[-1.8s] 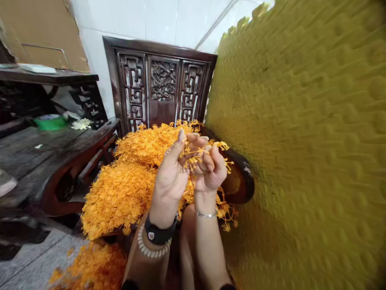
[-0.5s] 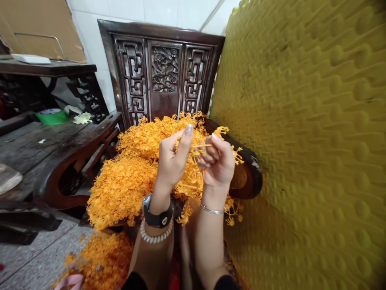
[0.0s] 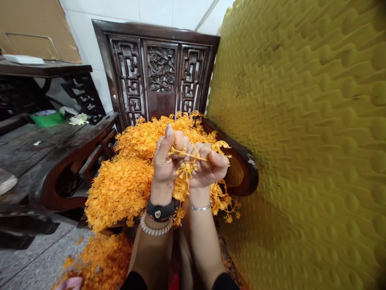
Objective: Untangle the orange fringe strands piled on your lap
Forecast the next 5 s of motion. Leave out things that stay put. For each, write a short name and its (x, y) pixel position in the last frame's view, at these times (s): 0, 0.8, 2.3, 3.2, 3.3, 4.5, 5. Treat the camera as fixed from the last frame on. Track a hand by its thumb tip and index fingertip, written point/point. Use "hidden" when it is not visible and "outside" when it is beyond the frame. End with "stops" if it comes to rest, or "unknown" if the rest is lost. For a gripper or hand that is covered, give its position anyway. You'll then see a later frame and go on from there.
tangled orange fringe strands: (191, 161) (202, 145) (194, 182) (194, 174) (196, 174) (202, 149) (207, 154)
left hand: (168, 124)/(172, 155) (187, 123)/(195, 124) (161, 122)/(163, 125) (188, 124)/(184, 150) (188, 125)/(185, 151) (187, 127)/(183, 131) (211, 149)/(207, 168)
right hand: (212, 150)/(208, 167) (221, 125)/(209, 143) (191, 153)/(207, 166) (199, 152)/(206, 168) (204, 156)/(208, 170) (183, 152)/(204, 126) (209, 170)/(206, 119)

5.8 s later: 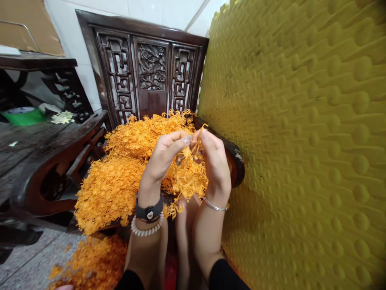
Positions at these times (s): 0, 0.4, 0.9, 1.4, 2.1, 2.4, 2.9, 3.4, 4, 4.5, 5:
tangled orange fringe strands: (190, 169) (188, 160) (199, 200) (188, 172) (184, 157) (185, 157) (184, 173) (199, 193) (199, 157) (199, 148) (219, 160)
left hand: (191, 136)/(187, 150) (193, 139)/(179, 157) (160, 122)/(155, 155) (178, 123)/(185, 140) (197, 140)/(185, 147) (187, 137)/(182, 147) (182, 140)/(170, 153) (140, 119)/(146, 134) (190, 139)/(182, 160) (197, 144)/(193, 157) (115, 144)/(127, 148)
right hand: (198, 133)/(195, 148) (186, 142)/(193, 152) (236, 146)/(229, 162) (201, 131)/(193, 122) (184, 151)/(198, 163) (185, 157)/(198, 168) (179, 166)/(192, 177) (242, 148)/(237, 176) (228, 124)/(217, 112) (219, 126)/(207, 130) (257, 130)/(247, 131)

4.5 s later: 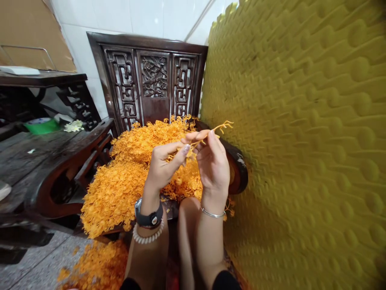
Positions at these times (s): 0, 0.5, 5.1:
tangled orange fringe strands: (193, 153) (218, 165) (208, 193)
left hand: (191, 150)/(188, 162) (111, 151)/(123, 154) unknown
right hand: (211, 132)/(199, 136) (255, 135)/(245, 136) (343, 166)/(313, 174)

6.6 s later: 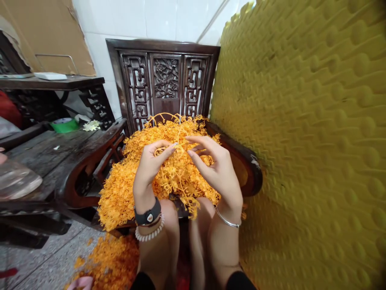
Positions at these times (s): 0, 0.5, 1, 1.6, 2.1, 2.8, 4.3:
tangled orange fringe strands: (180, 161) (196, 181) (191, 177) (219, 201) (204, 259) (194, 178) (187, 175)
left hand: (176, 147)/(175, 151) (185, 153)/(185, 148) (183, 142)/(189, 144) (153, 130)/(164, 131) (125, 132)/(131, 127) (138, 147)/(142, 155) (169, 144)/(157, 148)
right hand: (190, 153)/(185, 141) (196, 142)/(193, 146) (210, 135)/(207, 143) (224, 142)/(214, 162) (212, 195)/(214, 223) (195, 130)/(192, 140) (184, 166)/(183, 152)

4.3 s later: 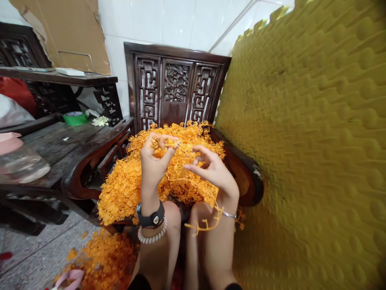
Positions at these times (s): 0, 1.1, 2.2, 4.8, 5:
tangled orange fringe strands: (190, 177) (212, 167) (196, 175) (186, 168) (182, 168)
left hand: (175, 145)/(164, 149) (130, 137)/(149, 158) (188, 141)/(181, 165) (175, 140)/(181, 149) (170, 136)/(170, 144)
right hand: (188, 168)/(188, 155) (220, 139)/(217, 148) (198, 152)/(203, 162) (192, 157)/(192, 167) (197, 153)/(198, 172)

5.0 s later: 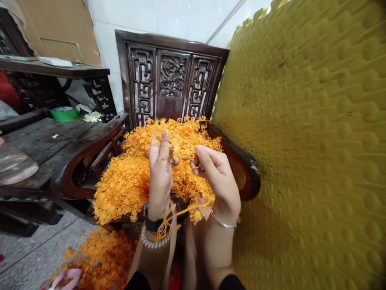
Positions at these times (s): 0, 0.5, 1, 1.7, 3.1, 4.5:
tangled orange fringe strands: (181, 165) (188, 168) (198, 177) (209, 197) (197, 182) (194, 177)
left hand: (167, 132)/(168, 140) (202, 147)/(196, 164) (201, 165)/(190, 173) (215, 142)/(205, 155) (197, 149)/(192, 165) (192, 148)/(196, 162)
right hand: (197, 148)/(198, 169) (204, 142)/(193, 134) (207, 149)/(205, 154) (258, 147)/(259, 157) (210, 139)/(210, 153) (205, 145)/(212, 160)

